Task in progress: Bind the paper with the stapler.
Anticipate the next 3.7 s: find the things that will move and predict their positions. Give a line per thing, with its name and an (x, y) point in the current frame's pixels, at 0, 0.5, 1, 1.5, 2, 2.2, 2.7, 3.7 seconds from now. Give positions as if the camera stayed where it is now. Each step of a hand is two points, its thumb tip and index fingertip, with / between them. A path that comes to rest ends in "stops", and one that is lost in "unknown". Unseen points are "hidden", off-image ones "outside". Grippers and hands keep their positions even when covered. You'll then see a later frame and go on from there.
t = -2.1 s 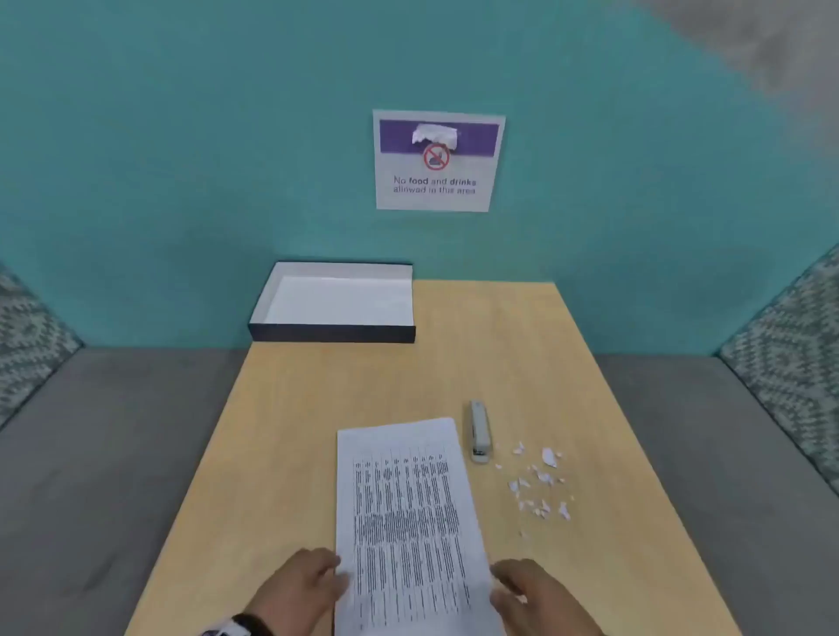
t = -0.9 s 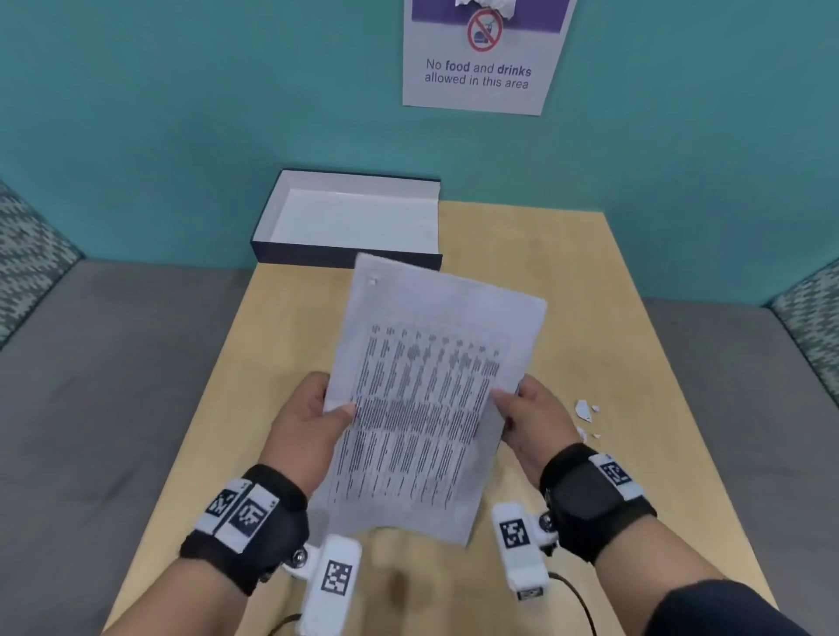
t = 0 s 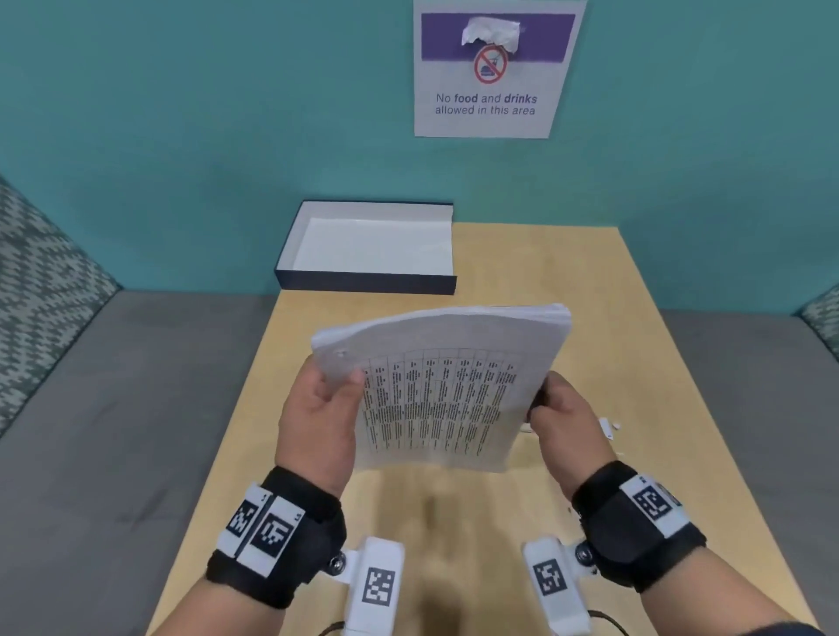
stack of printed paper sheets: (439, 389) (437, 378) (421, 368) (436, 391) (446, 415) (448, 415) (449, 410) (411, 405)
grey stapler: hidden (526, 371) (636, 293) (449, 232) (448, 263) (471, 268) (461, 253) (594, 367)
left hand: (357, 374)/(363, 346) (360, 367)/(366, 344) (353, 347)/(358, 335) (383, 363)/(387, 372) (386, 375)/(385, 393) (397, 371)/(394, 392) (417, 380)/(404, 409) (354, 372)/(354, 390)
right hand: (536, 420)/(511, 386) (512, 380)/(534, 382) (633, 274)/(620, 281) (426, 206)/(434, 201) (427, 235)/(430, 231) (462, 225)/(454, 227) (454, 207)/(450, 242) (598, 339)/(608, 343)

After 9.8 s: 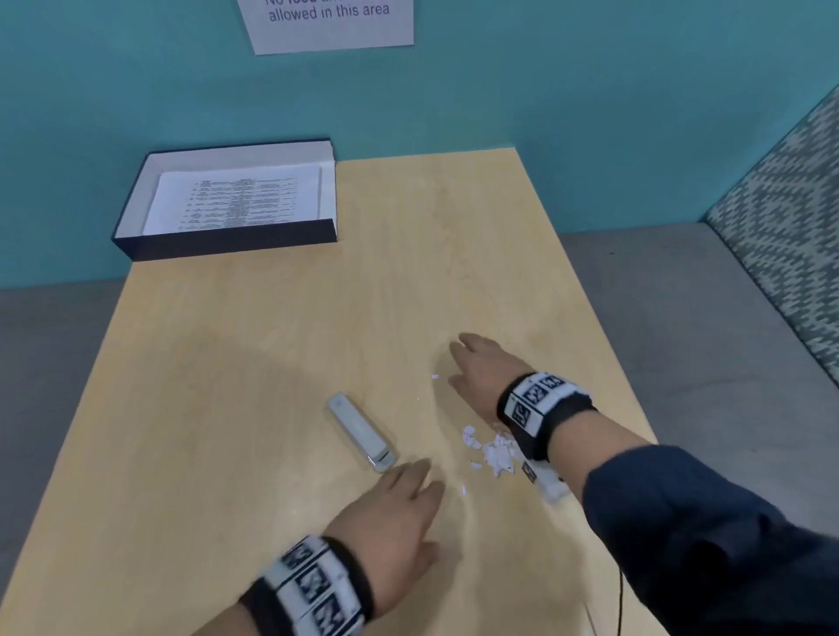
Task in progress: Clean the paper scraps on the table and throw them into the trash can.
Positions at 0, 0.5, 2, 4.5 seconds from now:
white paper scraps: (494, 452) (506, 456) (494, 470) (459, 459)
left hand: (446, 549)/(447, 477) (469, 464)/(471, 412) (437, 476)/(443, 464) unknown
right hand: (456, 376)/(456, 347) (530, 464)/(510, 429) (539, 463)/(517, 460) unknown

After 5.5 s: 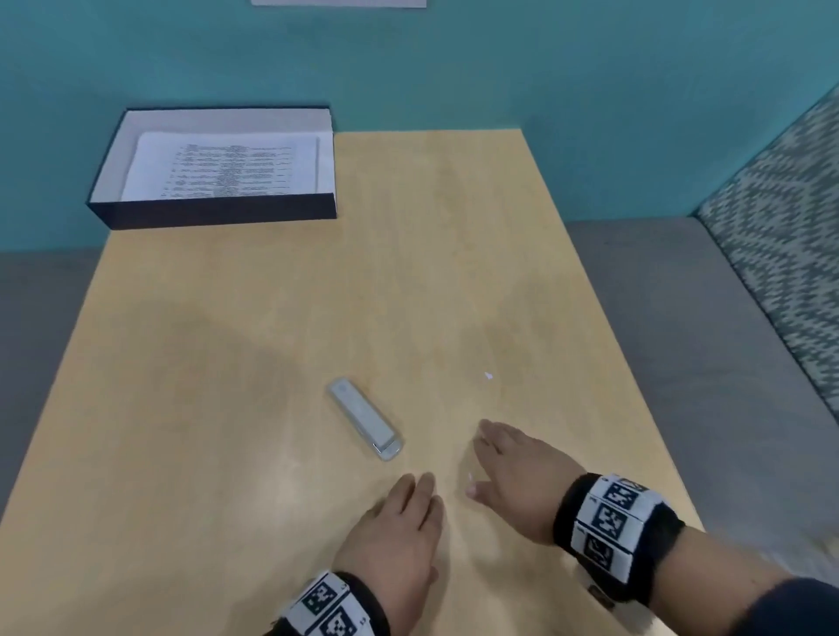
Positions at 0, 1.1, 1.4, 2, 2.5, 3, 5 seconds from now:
white paper scraps: hidden (521, 472) (510, 466) (519, 495) (523, 495) hidden hidden
left hand: (438, 558)/(444, 485) (429, 548)/(442, 483) (404, 538)/(437, 481) (416, 536)/(441, 480) (423, 540)/(440, 479) (424, 538)/(441, 481) unknown
right hand: (472, 480)/(482, 436) (469, 545)/(470, 480) (505, 559)/(508, 489) (562, 500)/(558, 455) (589, 542)/(581, 488) (586, 570)/(551, 538) unknown

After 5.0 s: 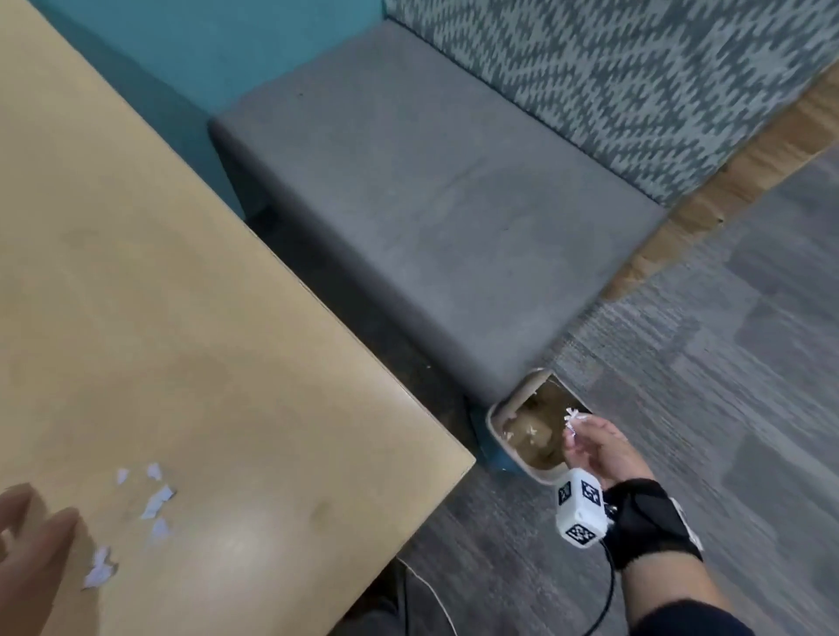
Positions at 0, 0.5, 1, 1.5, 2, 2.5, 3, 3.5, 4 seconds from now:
white paper scraps: hidden (523, 430) (523, 430) (327, 460) (358, 441) (358, 459) (359, 477) hidden hidden

